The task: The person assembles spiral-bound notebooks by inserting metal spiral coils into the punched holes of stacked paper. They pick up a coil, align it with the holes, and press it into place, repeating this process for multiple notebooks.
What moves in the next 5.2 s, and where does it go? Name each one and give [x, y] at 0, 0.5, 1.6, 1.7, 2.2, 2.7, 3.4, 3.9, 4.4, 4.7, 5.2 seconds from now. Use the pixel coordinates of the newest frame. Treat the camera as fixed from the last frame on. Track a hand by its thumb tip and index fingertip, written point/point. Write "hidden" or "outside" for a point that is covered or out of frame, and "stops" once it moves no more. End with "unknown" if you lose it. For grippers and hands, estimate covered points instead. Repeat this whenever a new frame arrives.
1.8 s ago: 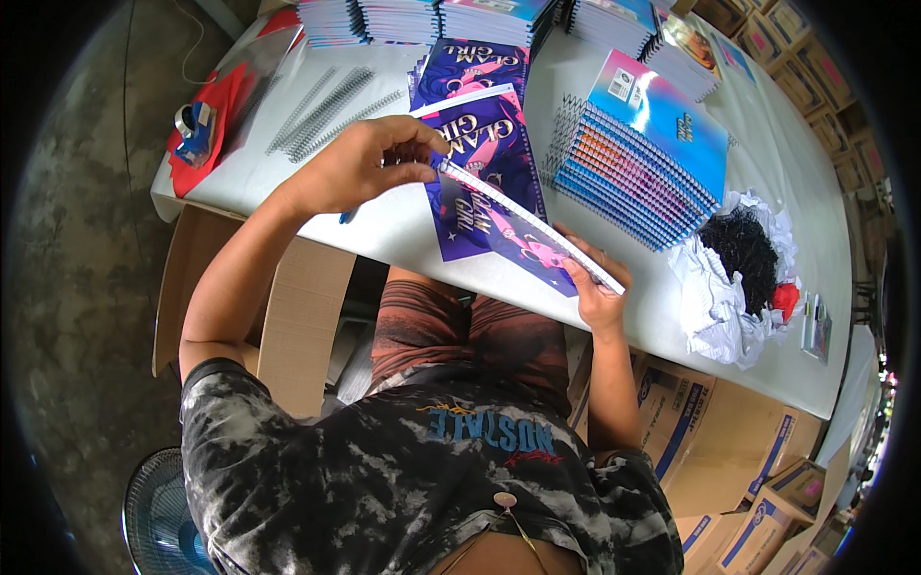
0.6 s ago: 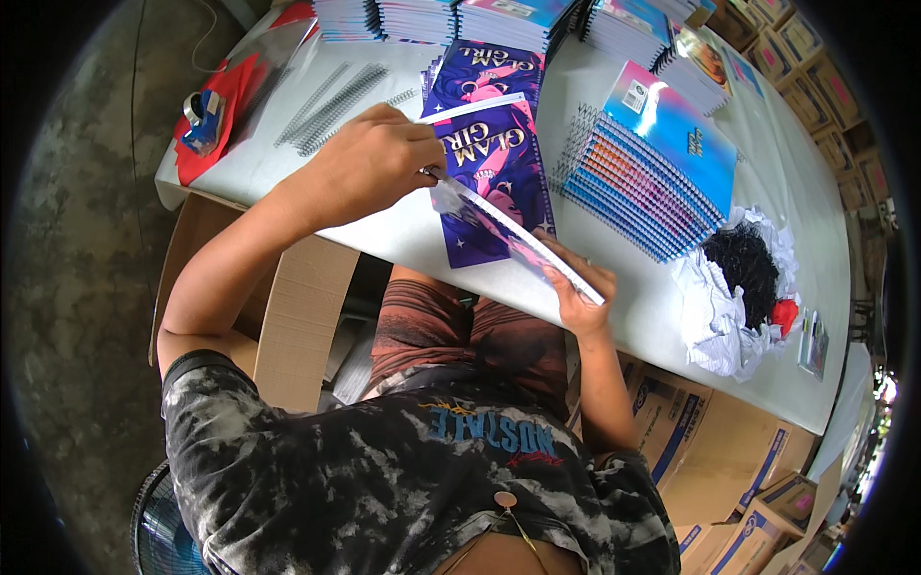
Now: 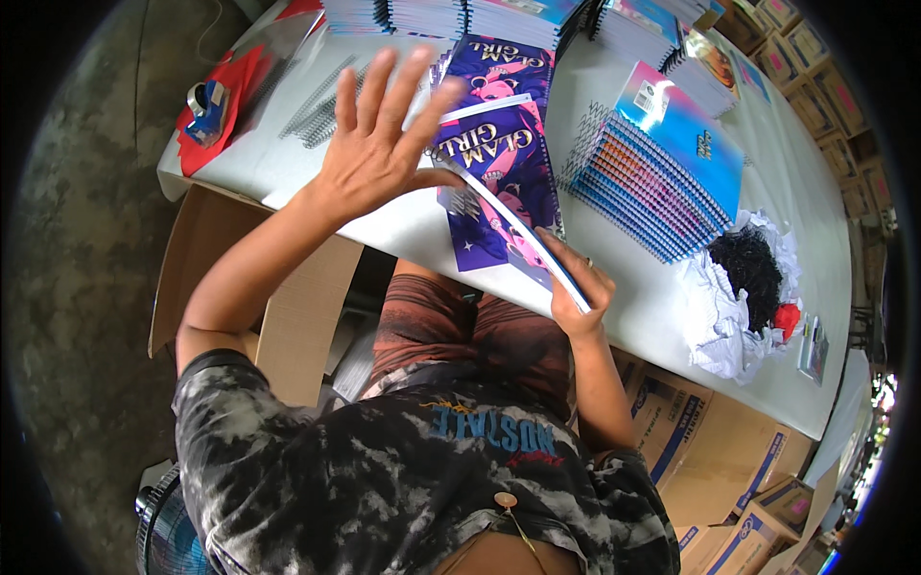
Glam Girl notebook with purple front and blue-pink back: [515, 239] [492, 245] [486, 233] [470, 239] [484, 214] [463, 217] [461, 222] [465, 202] [557, 202] [551, 253] [576, 212]
metal spiral coil: [410, 141] [394, 142] [418, 163] [419, 180] [461, 176] [443, 185] [436, 181] [472, 185] [555, 202] [560, 179] [615, 178]
left hand: [457, 197]/[461, 116] [446, 232]/[378, 120] [471, 297]/[464, 198] [477, 283]/[454, 173] [520, 238]/[496, 170] [489, 324]/[504, 223] [496, 338]/[510, 237] [509, 340]/[529, 243] [510, 223]/[513, 168] [542, 178]/[549, 171] [565, 176]/[566, 158]
right hand: [559, 261]/[551, 234] [537, 267]/[535, 239] [526, 256]/[523, 230] [519, 258]/[515, 234] [517, 247]/[516, 219] [494, 257]/[495, 225] [481, 254]/[487, 215] [491, 253]/[502, 208] [513, 274]/[553, 172] [563, 195]/[568, 188] [603, 185]/[624, 168]

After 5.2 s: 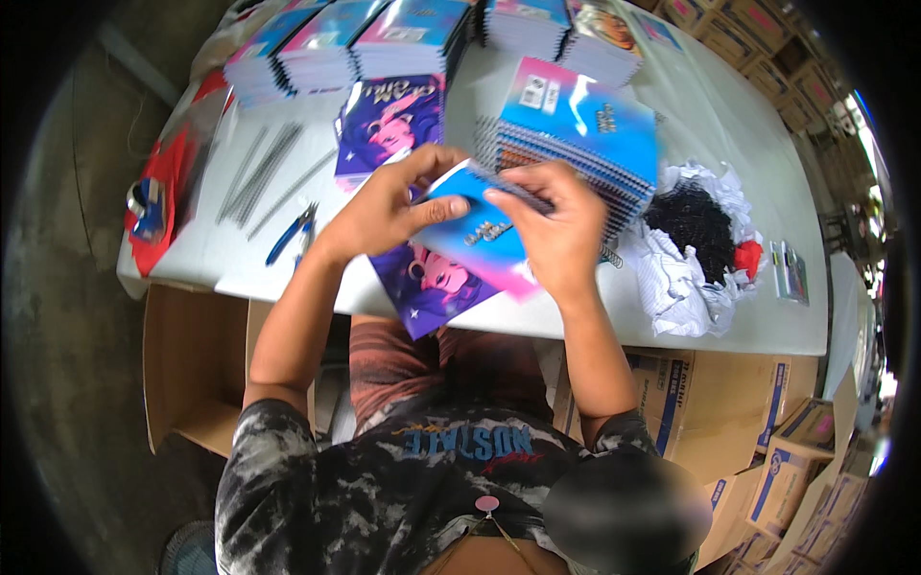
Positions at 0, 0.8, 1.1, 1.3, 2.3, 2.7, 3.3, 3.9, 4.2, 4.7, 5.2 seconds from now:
Glam Girl notebook with purple front and blue-pink back: [482, 230] [559, 128] [569, 108] [569, 106] [587, 107] stops
Glam Girl notebook with purple front and blue-pink back: [426, 267] [426, 267] [426, 267] [426, 267] [447, 289] [461, 313] [471, 245] [459, 233] stops
metal spiral coil: [507, 187] [588, 91] [562, 152] [563, 147] [601, 73] stops
metal spiral coil: [291, 194] [291, 194] [291, 194] [291, 194] [291, 194] [291, 194] [291, 194] [319, 203] [325, 203] [317, 191] [314, 180]
left hand: [463, 198]/[462, 179] [509, 55]/[488, 49] [506, 47]/[480, 43] [513, 51]/[486, 48] [413, 219]/[349, 185] [423, 278]/[400, 231] [376, 243]/[384, 211] [340, 190]/[344, 201] [349, 188]/[354, 222] [355, 201]/[361, 181] [352, 197]/[360, 173]
right hand: [502, 195]/[517, 172] [667, 128]/[671, 121] [659, 141]/[660, 126] [653, 159]/[661, 136] [494, 342]/[492, 358] [491, 326]/[488, 308] [505, 260]/[510, 234] [505, 247]/[501, 222] [502, 251]/[494, 228] [498, 255]/[488, 233] [497, 248]/[488, 224]

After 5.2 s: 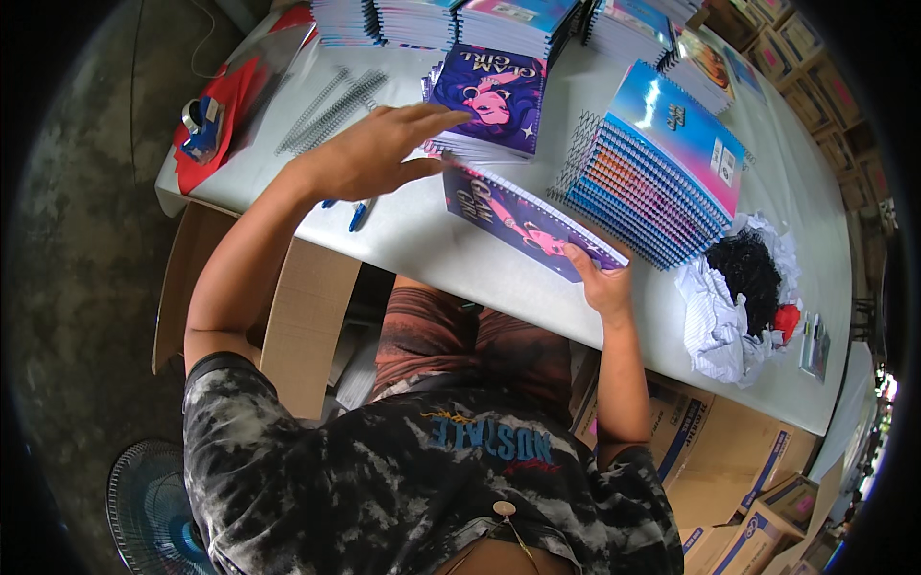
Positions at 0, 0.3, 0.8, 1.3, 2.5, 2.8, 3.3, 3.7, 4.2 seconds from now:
Glam Girl notebook with purple front and blue-pink back: [524, 221] [520, 226] [492, 254] [478, 266] [515, 221] [502, 230] [525, 195] [568, 266] [691, 148]
metal spiral coil: [403, 132] [400, 136] [385, 165] [380, 191] [454, 153] [482, 180] [530, 192] [588, 204] [714, 227]
left hand: [437, 160]/[451, 137] [432, 178]/[442, 149] [454, 235]/[396, 134] [469, 289]/[435, 207] [508, 296]/[514, 216] [547, 300]/[560, 217] [550, 323]/[552, 229] [572, 203]/[581, 192] [617, 98]/[573, 33]
right hand: [567, 246]/[565, 221] [563, 249]/[557, 223] [539, 279]/[532, 250] [521, 290]/[518, 259] [533, 270]/[539, 229] [528, 267]/[540, 226] [515, 281]/[559, 210] [588, 229]/[596, 213] [733, 190]/[765, 185]

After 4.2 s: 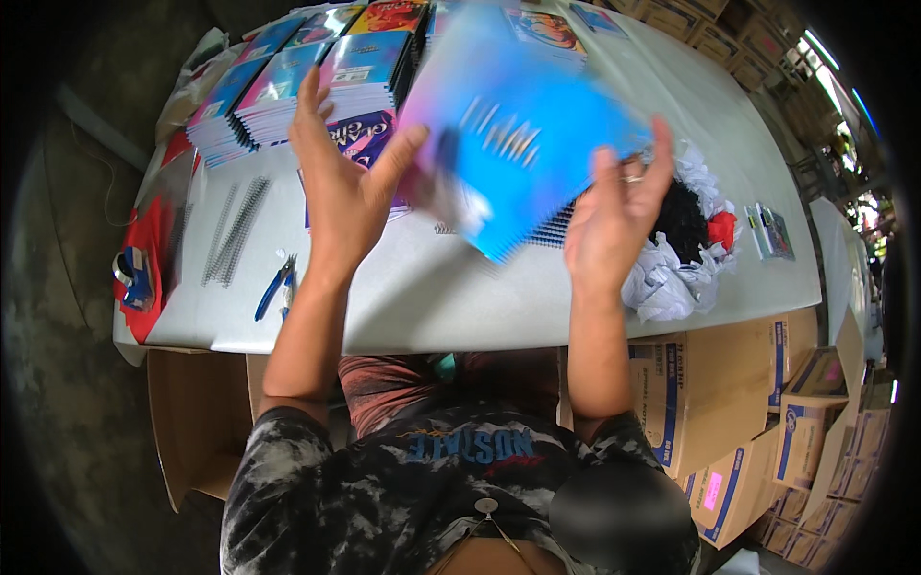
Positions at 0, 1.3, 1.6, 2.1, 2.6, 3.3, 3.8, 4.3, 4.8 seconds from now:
Glam Girl notebook with purple front and blue-pink back: [515, 141] [533, 121] stops
Glam Girl notebook with purple front and blue-pink back: hidden [405, 253] [377, 192] [423, 282] [426, 295] [433, 260] [429, 261] [424, 280] [412, 300]
Glam Girl notebook with purple front: [360, 155] [384, 249] [352, 189] [342, 191] stops
metal spiral coil: [568, 201] [525, 156] stops
metal spiral coil: hidden hidden hidden hidden [237, 248] [310, 244] [287, 245] [308, 235] [304, 261]
left hand: [429, 134]/[374, 92] [394, 300]/[401, 273] [365, 241]/[369, 211] [366, 293]/[346, 256] [267, 211]/[254, 211] [334, 231]/[342, 249] [332, 237]/[332, 205] [360, 259]/[332, 200] [369, 326]/[312, 264]
right hand: [579, 154]/[616, 127] [444, 273]/[442, 252] [415, 214]/[411, 203] [463, 287]/[460, 269] [463, 291]/[455, 274] [481, 267]/[474, 247] [475, 270]/[467, 249] [467, 286]/[449, 268] [450, 312]/[431, 292]

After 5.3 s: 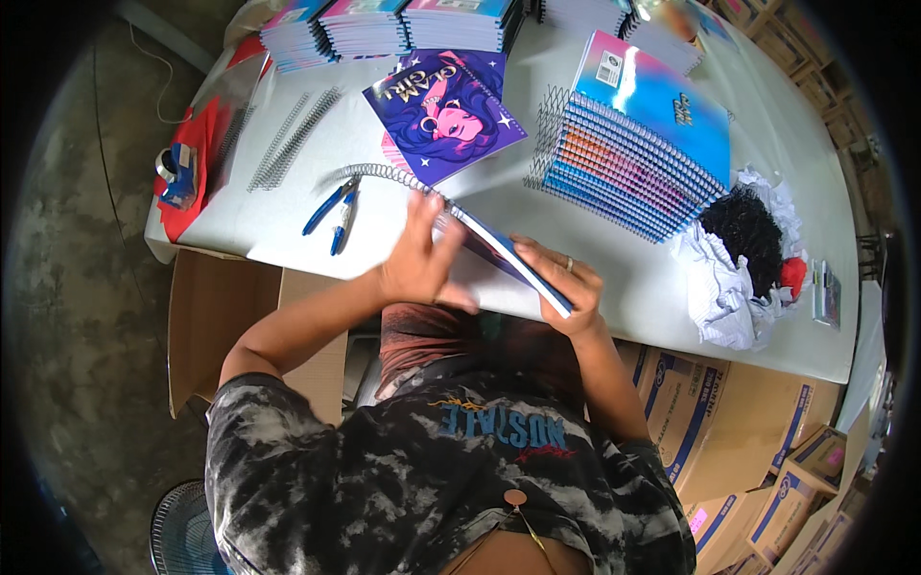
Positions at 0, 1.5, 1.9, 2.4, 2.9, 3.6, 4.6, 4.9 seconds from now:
Glam Girl notebook with purple front and blue-pink back: [492, 247] [460, 210] [482, 184] [523, 272] [616, 177] [662, 98] stops
Glam Girl notebook with purple front: [443, 118] [443, 118] [443, 118] [443, 118] [443, 118] [439, 86] [429, 161] [451, 150]
metal spiral coil: [403, 178] [453, 190] [493, 186] [543, 210] [613, 115] [679, 70] [673, 64] [673, 64]
left hand: [466, 304]/[447, 211] [501, 348]/[527, 268] [543, 342]/[535, 239] [518, 211]/[526, 198] [588, 129]/[575, 88] [508, 82]/[458, 52] [477, 163]/[460, 135] [417, 151]/[382, 106]
right hand: [527, 271]/[521, 244] [500, 266]/[501, 221] [487, 311]/[534, 205] [534, 223]/[550, 209] [750, 220]/[783, 207] [725, 166]/[737, 157] [516, 188]/[492, 183] [492, 197]/[495, 172]

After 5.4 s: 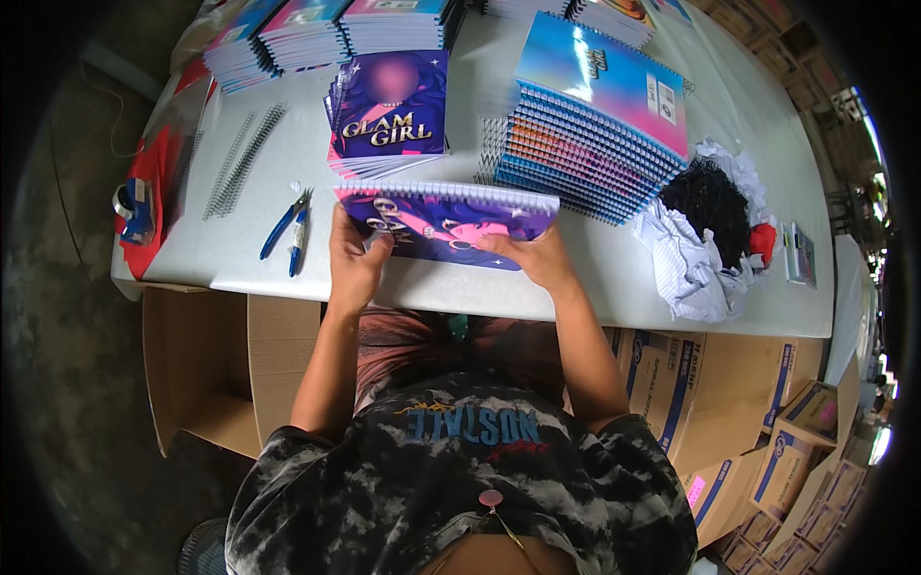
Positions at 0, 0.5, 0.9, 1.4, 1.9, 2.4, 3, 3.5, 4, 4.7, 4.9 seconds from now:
Glam Girl notebook with purple front: [446, 226] [452, 242] [453, 236] [461, 212] [463, 213] [461, 216] [463, 220] [462, 214] [464, 224] [454, 232] [451, 233]
metal spiral coil: hidden hidden [257, 163] [271, 151] [319, 189] [321, 186] [319, 173] [325, 182] [318, 178] [311, 178] [281, 189]
left hand: [385, 231]/[370, 198] [347, 231]/[352, 211] [278, 150]/[260, 143] [283, 150]/[287, 145] [345, 180]/[348, 203] [345, 162]/[353, 203] [340, 139]/[345, 180] [353, 150]/[354, 190] [362, 169]/[356, 170] [360, 191]/[364, 162] [361, 193]/[363, 169]
right hand: [483, 237]/[486, 215] [500, 253]/[496, 223] [505, 248]/[498, 226] [517, 229]/[513, 204] [517, 229]/[513, 205] [515, 233]/[508, 208] [516, 231]/[509, 207] [517, 230]/[510, 207] [520, 235]/[516, 210] [501, 254]/[495, 225] [503, 254]/[491, 227]

